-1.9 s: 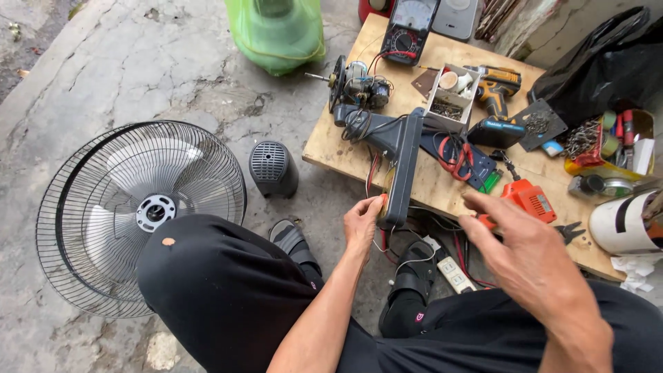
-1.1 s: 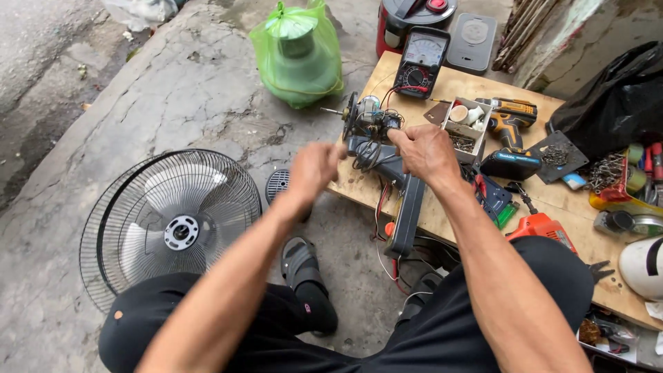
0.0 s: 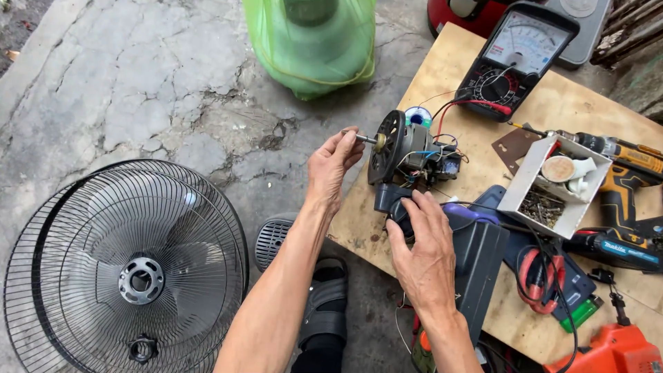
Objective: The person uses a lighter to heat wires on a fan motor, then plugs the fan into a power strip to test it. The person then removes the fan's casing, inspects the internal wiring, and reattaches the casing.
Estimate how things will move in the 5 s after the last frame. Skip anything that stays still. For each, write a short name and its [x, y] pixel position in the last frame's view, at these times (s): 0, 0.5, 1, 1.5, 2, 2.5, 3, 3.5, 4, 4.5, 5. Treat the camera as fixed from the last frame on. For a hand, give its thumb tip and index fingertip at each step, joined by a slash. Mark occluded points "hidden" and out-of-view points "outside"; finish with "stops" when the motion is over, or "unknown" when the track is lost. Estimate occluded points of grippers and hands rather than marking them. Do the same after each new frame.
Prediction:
dark fan body with exposed motor: [440, 223] [430, 223] [428, 222] [431, 225] [438, 233] [444, 232] [459, 253] [460, 264] [450, 257] [528, 339] [528, 339]
white power strip: outside outside outside outside outside outside outside outside outside outside [525, 370]
left hand: [352, 136]/[356, 130] [345, 131]/[347, 139] [348, 126]/[346, 141] [349, 129]/[347, 139] [353, 137]/[355, 132] [348, 137]/[348, 135] [346, 172]/[344, 170] [347, 195]/[343, 190] [344, 204]/[340, 201] [590, 369]/[570, 362] outside
right hand: [392, 225]/[403, 200] [390, 224]/[397, 203] [390, 224]/[398, 203] [389, 223]/[397, 201] [396, 231]/[406, 207] [453, 297]/[493, 275] [483, 320]/[508, 303] [494, 336]/[524, 312] outside outside outside

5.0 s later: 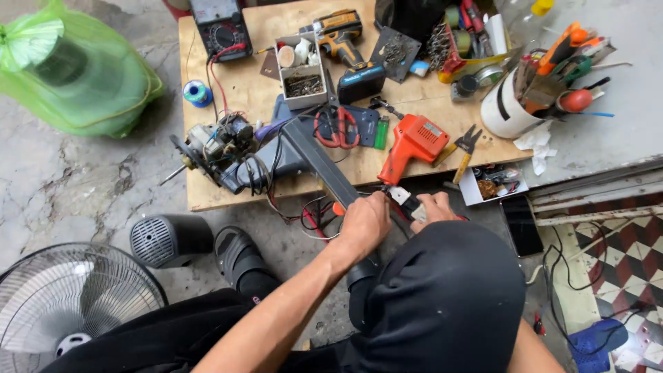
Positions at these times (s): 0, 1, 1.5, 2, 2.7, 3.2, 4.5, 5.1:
white power strip: [410, 204] [426, 216] [435, 214] [431, 203] [429, 225] [412, 236] stops
white plug with black cord: [399, 195] [411, 204] [420, 199] [422, 193] [384, 164] [441, 194] [178, 149] [161, 202]
left hand: [389, 205]/[387, 207] [419, 198]/[417, 209] [426, 191]/[422, 204] [422, 186]/[423, 200] [378, 149]/[391, 158] [454, 176]/[444, 197] [176, 269]/[162, 277] [226, 247]/[240, 234]
right hand: [413, 225]/[418, 200] [425, 229]/[426, 210] [413, 218]/[417, 201] [393, 204]/[396, 188] [412, 221]/[424, 210] [455, 161]/[428, 178] outside [265, 115]/[265, 96]

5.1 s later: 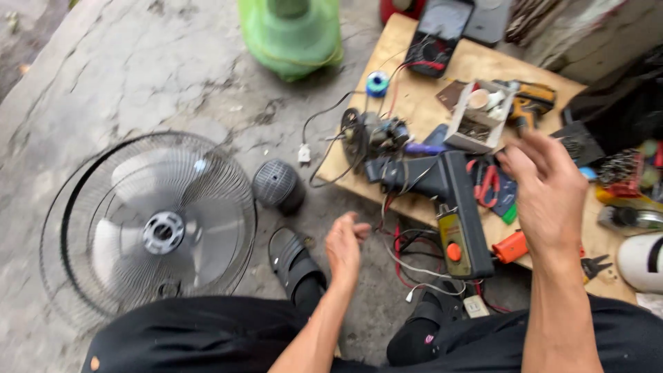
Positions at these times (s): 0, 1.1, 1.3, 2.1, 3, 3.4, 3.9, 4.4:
dark fan body with exposed motor: [427, 176] [441, 164] [420, 168] [355, 141] [355, 140] [357, 144] [356, 143] [359, 136]
red-handled scissors: [485, 179] [485, 179] [485, 179] [485, 179] [480, 163] [489, 165] [572, 138] [561, 147]
left hand: [346, 220]/[358, 216] [402, 148]/[408, 147] [372, 138]/[397, 137] [317, 125]/[344, 127] [335, 140]/[318, 134] [336, 142]/[318, 138] [331, 144]/[313, 140] [334, 136]/[317, 132]
right hand: [512, 150]/[516, 134] [469, 235]/[488, 207] [422, 235]/[477, 195] [360, 197]/[402, 155] [466, 176]/[483, 171] [486, 179]/[496, 164] [588, 159]/[586, 154] [497, 166]/[502, 161]

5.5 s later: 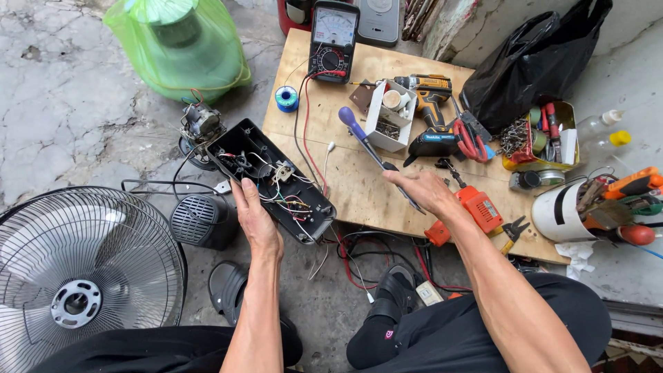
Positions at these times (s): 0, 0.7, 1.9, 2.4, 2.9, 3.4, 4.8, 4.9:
dark blue casing cover plate: [392, 174] [401, 186] [369, 231] [378, 224] [398, 185] [362, 194] [360, 207] [360, 209]
right hand: [384, 178]/[396, 190] [423, 171]/[398, 189] [394, 220]/[368, 234] [406, 251]/[414, 240] [441, 140]/[444, 133] [347, 141]/[357, 144] [395, 237]/[394, 242] [396, 238]/[394, 242]

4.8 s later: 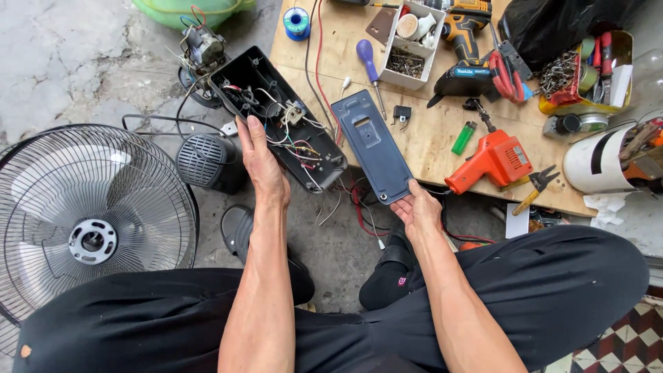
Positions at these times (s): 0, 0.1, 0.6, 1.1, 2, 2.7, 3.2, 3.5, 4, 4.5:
dark fan body with exposed motor: [275, 119] [275, 117] [274, 118] [276, 120] [266, 124] [257, 109] [258, 108] [260, 111] [257, 110] [271, 119]
dark blue casing cover plate: [373, 145] [373, 147] [374, 145] [368, 133] [300, 90] [297, 87] [276, 107] [274, 109] [271, 107] [282, 120]
left hand: [251, 118]/[235, 115] [250, 118]/[235, 115] [250, 119]/[236, 117] [248, 118]/[238, 117] [250, 119]/[239, 117] [252, 105]/[239, 101] [249, 118]/[243, 104] [248, 121]/[243, 108] [247, 125]/[243, 116] [253, 122]/[244, 117]
right hand: [409, 179]/[407, 185] [409, 180]/[407, 185] [415, 180]/[408, 183] [363, 172]/[393, 143] [302, 139]/[334, 96] [298, 141]/[327, 98] [292, 159]/[308, 111] [290, 160]/[303, 113] [287, 160]/[298, 116] [335, 131]/[328, 131]

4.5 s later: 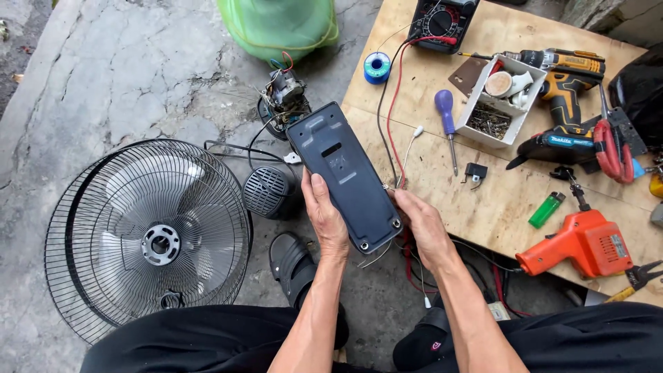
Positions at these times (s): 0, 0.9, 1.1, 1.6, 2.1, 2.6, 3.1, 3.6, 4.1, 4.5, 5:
dark fan body with exposed motor: [334, 171] [327, 176] [325, 175] [326, 178] [320, 182] [328, 181] [333, 179] [330, 173] stops
dark blue casing cover plate: [345, 176] [336, 181] [335, 182] [336, 184] [336, 186] [363, 173] [447, 192] [451, 180] [451, 180] [447, 173] [444, 173]
right hand: [398, 193]/[390, 187] [386, 235]/[394, 224] [387, 231]/[390, 222] [387, 230]/[391, 224] [330, 148]/[300, 120] [365, 127]/[326, 92] [436, 171]/[404, 140] [406, 228]/[399, 232] [388, 259]/[386, 254] [429, 203]/[462, 153] [434, 200]/[461, 157]

